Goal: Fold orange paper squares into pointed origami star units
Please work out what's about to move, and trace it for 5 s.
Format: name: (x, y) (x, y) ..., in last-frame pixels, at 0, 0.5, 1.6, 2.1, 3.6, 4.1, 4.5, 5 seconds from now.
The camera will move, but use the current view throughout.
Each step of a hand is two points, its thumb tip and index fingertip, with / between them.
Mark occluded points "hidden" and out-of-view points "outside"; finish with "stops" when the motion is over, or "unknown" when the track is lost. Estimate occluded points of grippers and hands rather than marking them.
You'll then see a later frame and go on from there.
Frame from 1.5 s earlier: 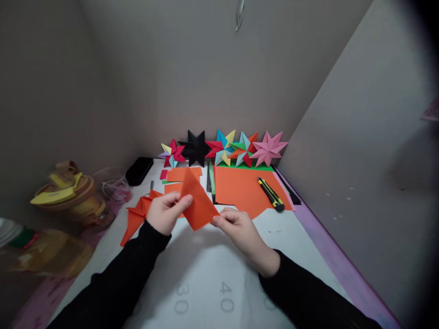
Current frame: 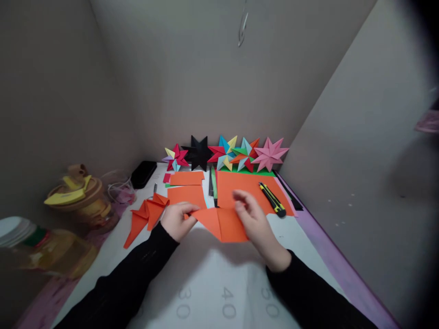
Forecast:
orange origami paper: (223, 224) (213, 230) (209, 247) (208, 247) (205, 244) stops
left hand: (201, 214)/(204, 215) (199, 239)/(197, 251) (195, 256)/(204, 261) (200, 282)/(206, 285) (201, 273)/(216, 265) (205, 273)/(217, 275) (207, 283)/(217, 276) (213, 281)/(217, 266)
right hand: (239, 204)/(236, 196) (223, 252)/(210, 249) (228, 260)/(222, 266) (225, 262)/(221, 263) (219, 235)/(219, 240) stops

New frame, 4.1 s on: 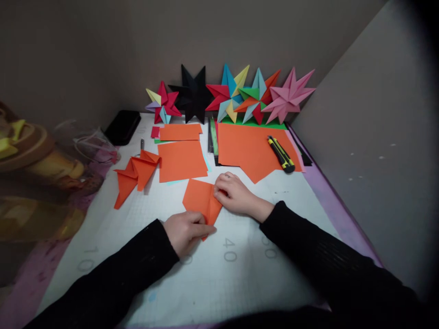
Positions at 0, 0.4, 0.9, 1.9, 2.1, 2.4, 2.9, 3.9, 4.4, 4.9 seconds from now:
left hand: (204, 229)/(217, 230) (207, 237)/(217, 231) (213, 236)/(216, 221) (209, 233)/(211, 221) (209, 232)/(210, 221) (206, 231)/(210, 223) (203, 240)/(201, 241) (203, 259)/(211, 230) (204, 258)/(211, 232) (205, 262)/(211, 233)
right hand: (218, 192)/(217, 197) (218, 193)/(218, 198) (218, 192)/(217, 196) (216, 190)/(215, 194) (218, 194)/(212, 192) (221, 222)/(208, 216) (219, 221)/(207, 217) (219, 221)/(208, 216) (218, 221)/(207, 215) (219, 215)/(210, 209)

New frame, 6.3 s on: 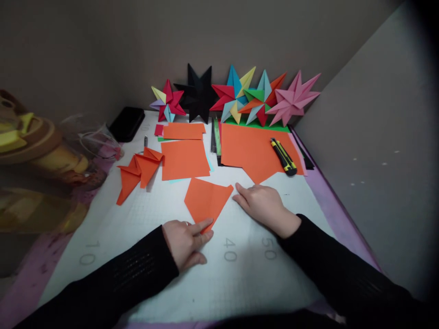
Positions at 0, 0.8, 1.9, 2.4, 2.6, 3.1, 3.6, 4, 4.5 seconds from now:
orange origami paper: (206, 201) (206, 203) (198, 205) (201, 206) (203, 206) stops
left hand: (203, 260)/(211, 233) (194, 279)/(202, 264) (184, 214)/(185, 218) (193, 210)/(188, 210) (198, 207)/(191, 208) (201, 204)/(193, 205) (201, 202)/(193, 205) stops
right hand: (237, 195)/(237, 185) (223, 258)/(209, 233) (222, 255)/(206, 226) (225, 255)/(210, 240) (225, 255)/(213, 247) (225, 255)/(206, 237) (224, 259)/(208, 243) (225, 257)/(209, 247) (225, 255)/(210, 251)

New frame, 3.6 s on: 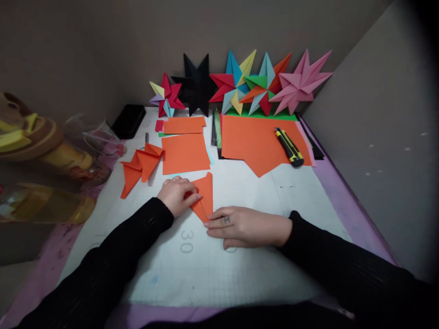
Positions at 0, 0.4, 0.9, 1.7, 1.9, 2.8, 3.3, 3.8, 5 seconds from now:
left hand: (200, 195)/(193, 198) (201, 195)/(193, 196) (200, 194)/(192, 196) (201, 193)/(192, 195) (201, 193)/(192, 195) (201, 191)/(191, 192) (205, 242)/(212, 206) (180, 202)/(183, 182) (206, 220)/(211, 194)
right hand: (222, 250)/(207, 235) (223, 248)/(207, 238) (223, 246)/(208, 242) (219, 253)/(206, 237) (218, 253)/(206, 239) (213, 259)/(200, 223) (211, 257)/(201, 227) (214, 248)/(203, 228) (226, 231)/(217, 232)

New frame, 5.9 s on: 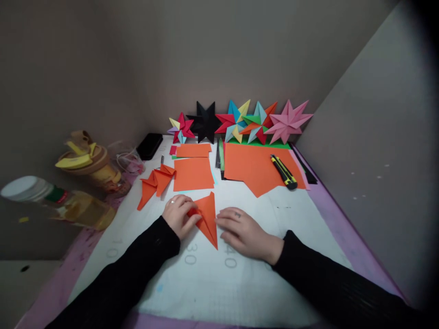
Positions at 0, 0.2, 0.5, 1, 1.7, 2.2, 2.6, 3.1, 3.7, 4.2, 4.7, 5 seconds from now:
orange origami paper: (206, 217) (207, 219) (204, 208) (212, 189) (206, 246) (196, 215) (197, 203) (206, 204) (204, 201) (195, 200) (190, 195) (194, 197)
left hand: (200, 217)/(198, 207) (202, 220)/(201, 214) (196, 209)/(195, 212) (201, 211)/(181, 190) (198, 240)/(207, 233) (202, 217)/(199, 214) (204, 209)/(203, 208) (212, 221)/(207, 208) (214, 221)/(213, 211) (211, 214)/(207, 211) (206, 210)/(200, 204) (210, 213)/(205, 207)
right hand: (224, 235)/(214, 225) (224, 224)/(217, 217) (222, 221)/(219, 203) (224, 209)/(227, 197) (226, 224)/(222, 222) (222, 225)/(216, 225) (220, 227)/(213, 226) (220, 221)/(219, 222) (218, 222)/(219, 221) (215, 223)/(218, 223) (214, 223)/(216, 223) (215, 223)/(216, 229)

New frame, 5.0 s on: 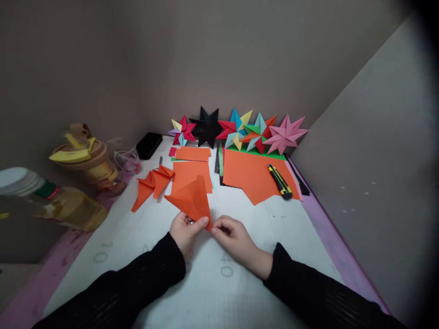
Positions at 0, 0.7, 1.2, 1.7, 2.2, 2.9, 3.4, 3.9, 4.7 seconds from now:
orange origami paper: (193, 201) (191, 201) (191, 202) (210, 212) (232, 210) (226, 218) (236, 218) (235, 224) (231, 209)
left hand: (210, 218)/(204, 212) (213, 222)/(209, 218) (212, 222)/(207, 217) (222, 242)/(217, 224) (210, 230)/(210, 219) (208, 231)/(210, 228) (211, 235)/(221, 234) (210, 235)/(223, 232) (216, 230)/(212, 229)
right hand: (214, 229)/(215, 235) (215, 231)/(219, 238) (214, 232)/(215, 233) (217, 226)/(222, 231) (219, 221)/(220, 233) (223, 222)/(220, 224) (224, 224)/(225, 223) (222, 228)/(224, 224) (218, 225)/(220, 236)

